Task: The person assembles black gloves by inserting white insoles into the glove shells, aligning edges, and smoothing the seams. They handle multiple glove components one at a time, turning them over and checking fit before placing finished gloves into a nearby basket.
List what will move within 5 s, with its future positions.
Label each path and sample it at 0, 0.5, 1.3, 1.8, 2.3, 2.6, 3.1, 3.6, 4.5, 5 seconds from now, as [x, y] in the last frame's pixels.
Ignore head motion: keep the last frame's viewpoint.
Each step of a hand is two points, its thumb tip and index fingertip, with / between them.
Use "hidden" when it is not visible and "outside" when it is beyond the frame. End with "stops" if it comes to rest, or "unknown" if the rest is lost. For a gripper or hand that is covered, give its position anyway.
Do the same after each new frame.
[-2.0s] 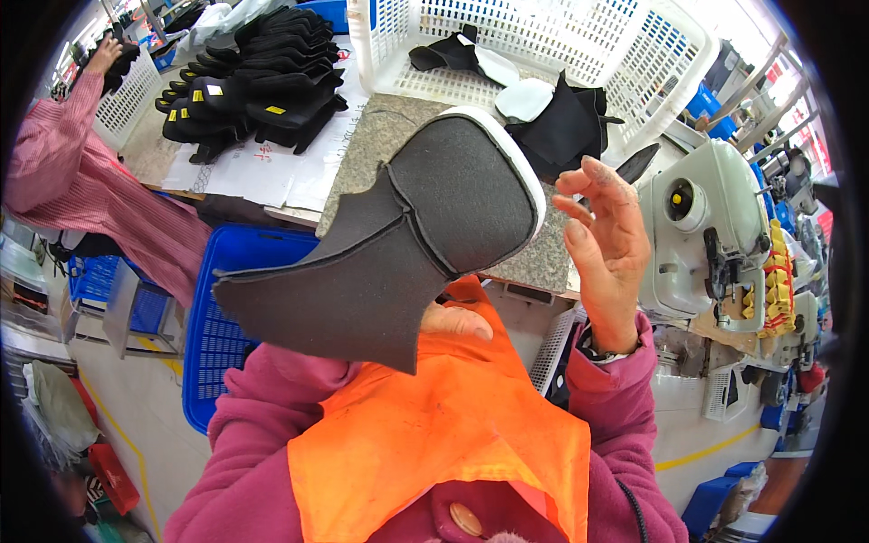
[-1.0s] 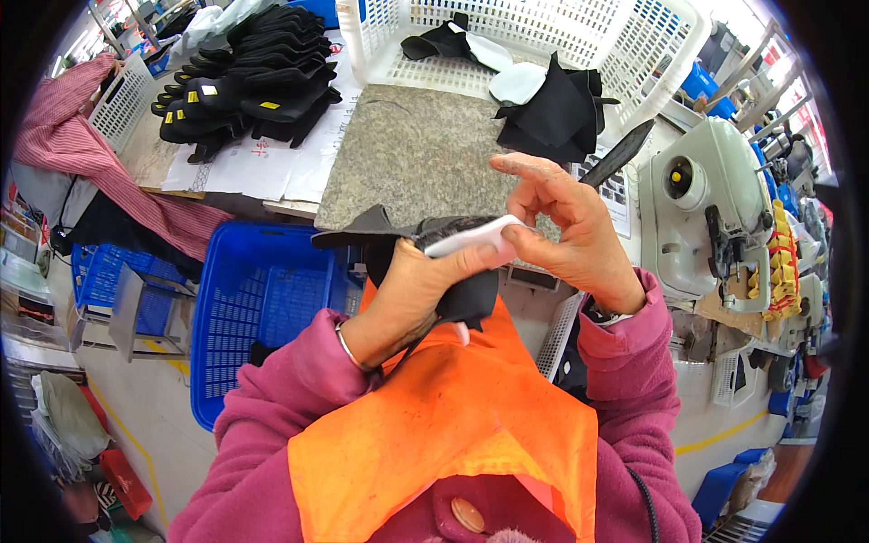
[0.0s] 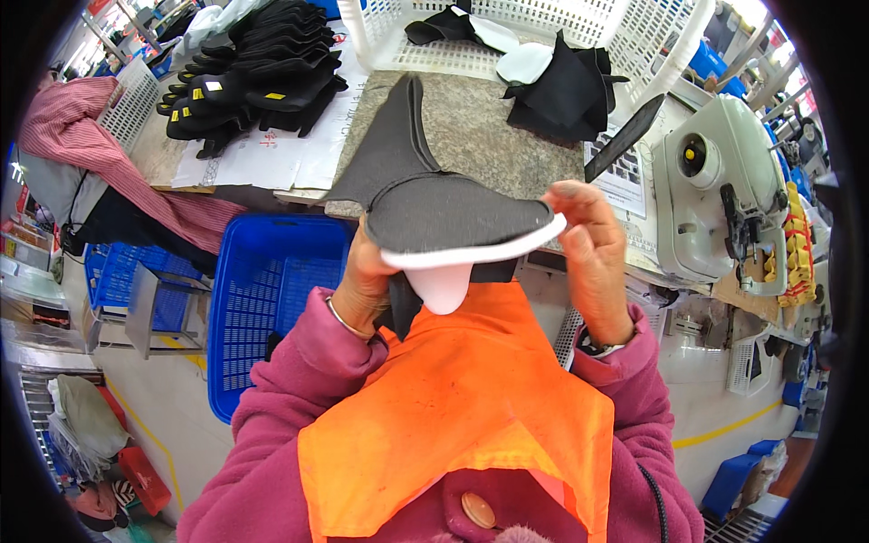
black fabric shell with white foam padding: [434, 217] [416, 221] [461, 240] [468, 240] [425, 233] [417, 240] [461, 247] [501, 222] [607, 157] [744, 53]
left hand: [398, 227]/[440, 197] [472, 323]/[466, 217] [485, 219]/[500, 197] [486, 177]/[491, 177] [393, 143]/[445, 147] [361, 150]/[420, 133] [416, 193]/[467, 162] [480, 227]/[485, 189] [579, 177]/[570, 143] [696, 14]/outside
right hand: [557, 224]/[555, 177] [559, 217]/[557, 166] [540, 201]/[537, 159] [516, 203]/[506, 169] [569, 170]/[585, 116] [534, 196]/[542, 144] [641, 211]/[546, 134] [546, 217]/[575, 125] [634, 217]/[730, 145] unknown

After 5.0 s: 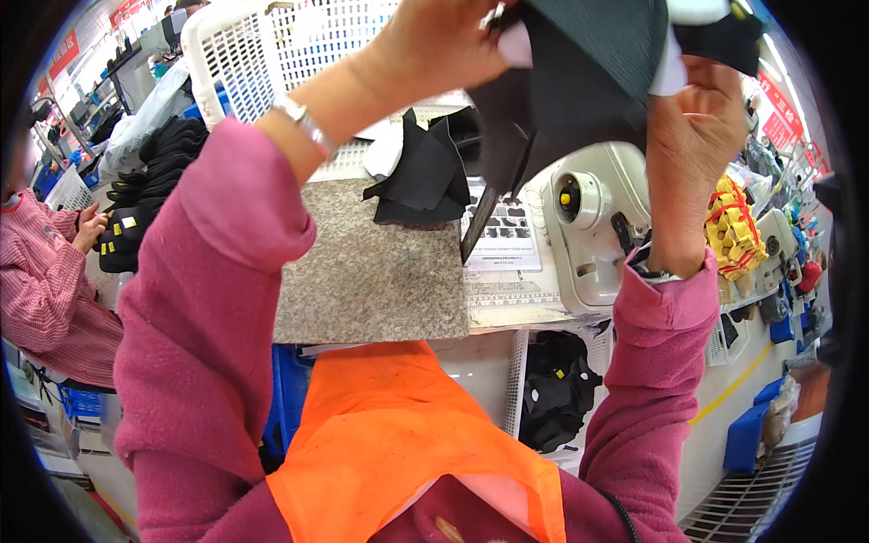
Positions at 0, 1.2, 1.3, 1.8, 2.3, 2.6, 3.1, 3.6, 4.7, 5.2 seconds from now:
black fabric shell with white foam padding: [584, 68] [510, 164] [504, 176] [494, 222] [488, 214] [469, 214] [463, 223] [473, 229] [491, 229] [497, 222]
left hand: [515, 48]/[525, 14] [486, 193]/[498, 154] [465, 220]/[483, 175] [425, 265]/[443, 259] [490, 144]/[459, 144] [455, 194]/[457, 161] [483, 155]/[478, 156] [505, 146]/[497, 162] [492, 144]/[490, 178] [501, 146]/[484, 180]
right hand: [643, 71]/[665, 67] [528, 195]/[539, 160] [526, 206]/[532, 172] [521, 225]/[532, 204] [505, 237]/[496, 219] [509, 230]/[493, 220] [530, 212]/[529, 154] [527, 227]/[554, 167] [517, 231]/[515, 212] [512, 245]/[506, 216]

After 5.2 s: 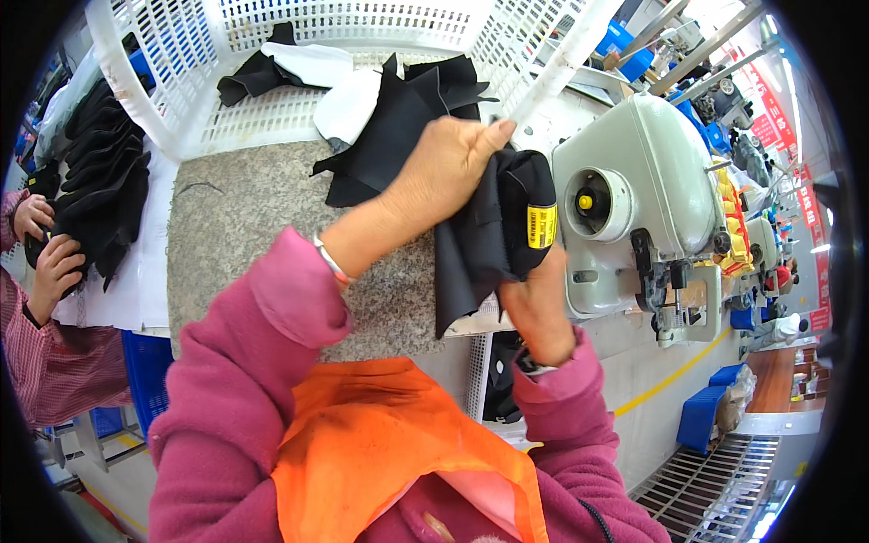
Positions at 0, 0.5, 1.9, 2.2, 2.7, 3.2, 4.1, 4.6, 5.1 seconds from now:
black fabric shell with white foam padding: [496, 224] [514, 229] [497, 228] [494, 222] [492, 226] [491, 214] [496, 215] [497, 213] [487, 219]
left hand: [516, 122]/[483, 163] [507, 136]/[478, 166] [473, 152]/[458, 181] [471, 152]/[458, 180] [467, 153]/[455, 181] [465, 139]/[443, 172] [474, 134]/[463, 166] [475, 132]/[460, 166] [473, 134]/[456, 169]
right hand: [509, 251]/[506, 215] [512, 244]/[516, 213] [509, 304]/[532, 275] [503, 277]/[513, 250] [502, 278]/[503, 256] [493, 280]/[506, 275] [508, 265]/[517, 280] [506, 268]/[512, 276] [498, 266]/[501, 270]

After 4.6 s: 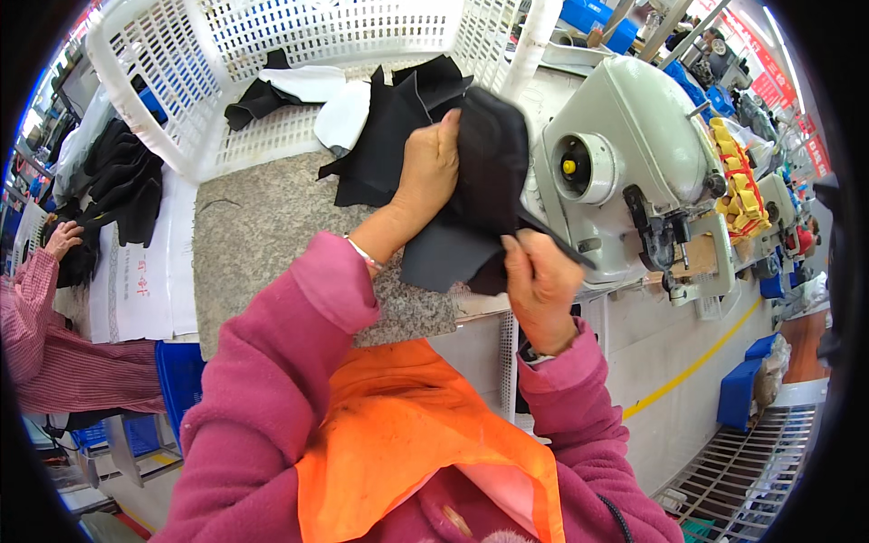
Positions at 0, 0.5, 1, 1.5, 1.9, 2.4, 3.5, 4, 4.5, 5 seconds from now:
black fabric shell with white foam padding: [486, 190] [478, 198] [477, 196] [484, 189] [483, 198] [490, 194] [478, 209] stops
left hand: [455, 120]/[450, 155] [454, 122]/[447, 158] [447, 123]/[449, 157] [448, 123]/[453, 148] [447, 134]/[450, 159] [445, 137]/[451, 163] [446, 65]/[480, 94] [473, 58]/[499, 139] [489, 95]/[504, 115] [467, 270]/[484, 225]
right hand: [499, 240]/[506, 247] [493, 240]/[496, 243] [485, 244]/[492, 248] [485, 246]/[498, 249] [497, 262]/[513, 236] [558, 307]/[584, 281] [516, 220]/[511, 197] [522, 222]/[511, 198] [509, 226]/[510, 187] [500, 222]/[506, 193]

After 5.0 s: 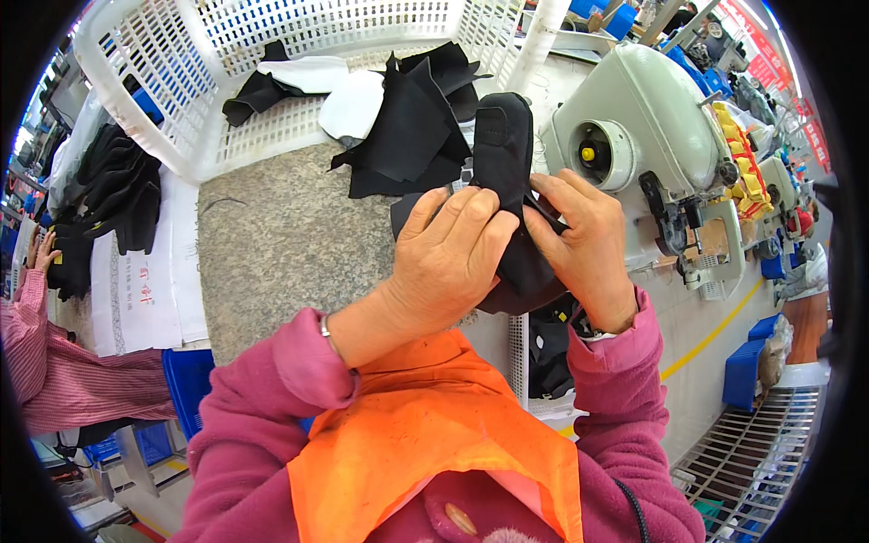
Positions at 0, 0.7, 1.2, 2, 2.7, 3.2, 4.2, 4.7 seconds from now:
black fabric shell with white foam padding: [502, 197] [500, 203] [502, 206] [502, 208] [497, 201] [495, 208] [492, 176] [504, 182]
left hand: [492, 261]/[512, 215] [476, 274]/[491, 264] [494, 46]/[512, 114] [495, 61]/[512, 126] [520, 73]/[532, 129] [492, 70]/[522, 120] [465, 87]/[485, 80] [495, 91]/[488, 120]
right hand: [524, 211]/[530, 182] [527, 220]/[532, 187] [545, 203]/[542, 179] [573, 194]/[604, 152] [511, 175]/[547, 188] [509, 175]/[551, 178] [523, 146]/[571, 165] [549, 195]/[580, 223]

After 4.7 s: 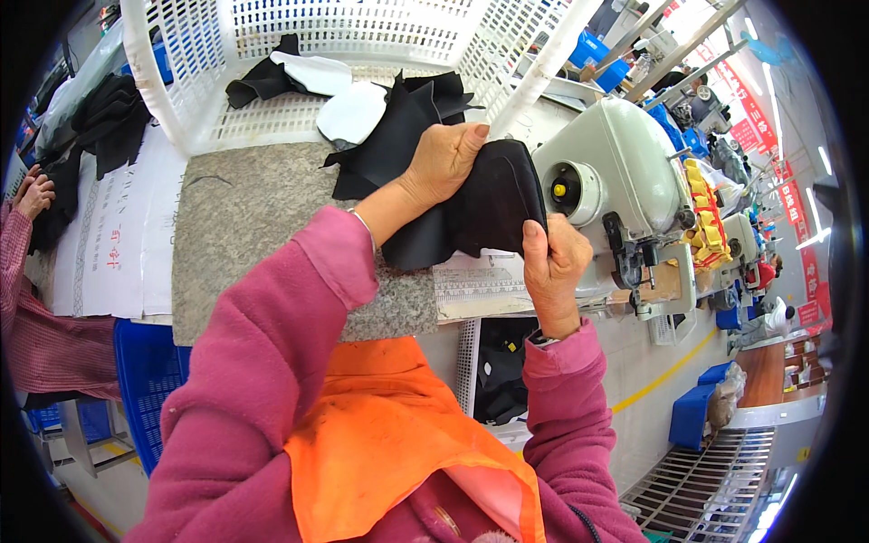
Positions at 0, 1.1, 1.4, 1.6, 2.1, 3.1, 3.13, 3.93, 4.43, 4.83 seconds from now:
black fabric shell with white foam padding: [482, 204] [477, 200] [479, 199] [477, 198] [486, 212] [488, 213] [488, 215] [480, 224] [484, 224] [486, 217]
left hand: [489, 122]/[476, 148] [490, 125]/[485, 144] [491, 125]/[483, 143] [490, 127]/[481, 146] [475, 137]/[466, 168] [463, 218]/[447, 176] [467, 253]/[460, 204] [419, 282]/[448, 273] [428, 296]/[445, 284] [439, 299]/[444, 292]
right hand: [521, 220]/[546, 248] [511, 235]/[534, 257] [511, 236]/[529, 253] [508, 238]/[527, 255] [531, 180]/[552, 183] [493, 273]/[517, 228] [493, 276]/[515, 231] [507, 276]/[523, 261] [512, 271]/[537, 265] [492, 264]/[509, 266]

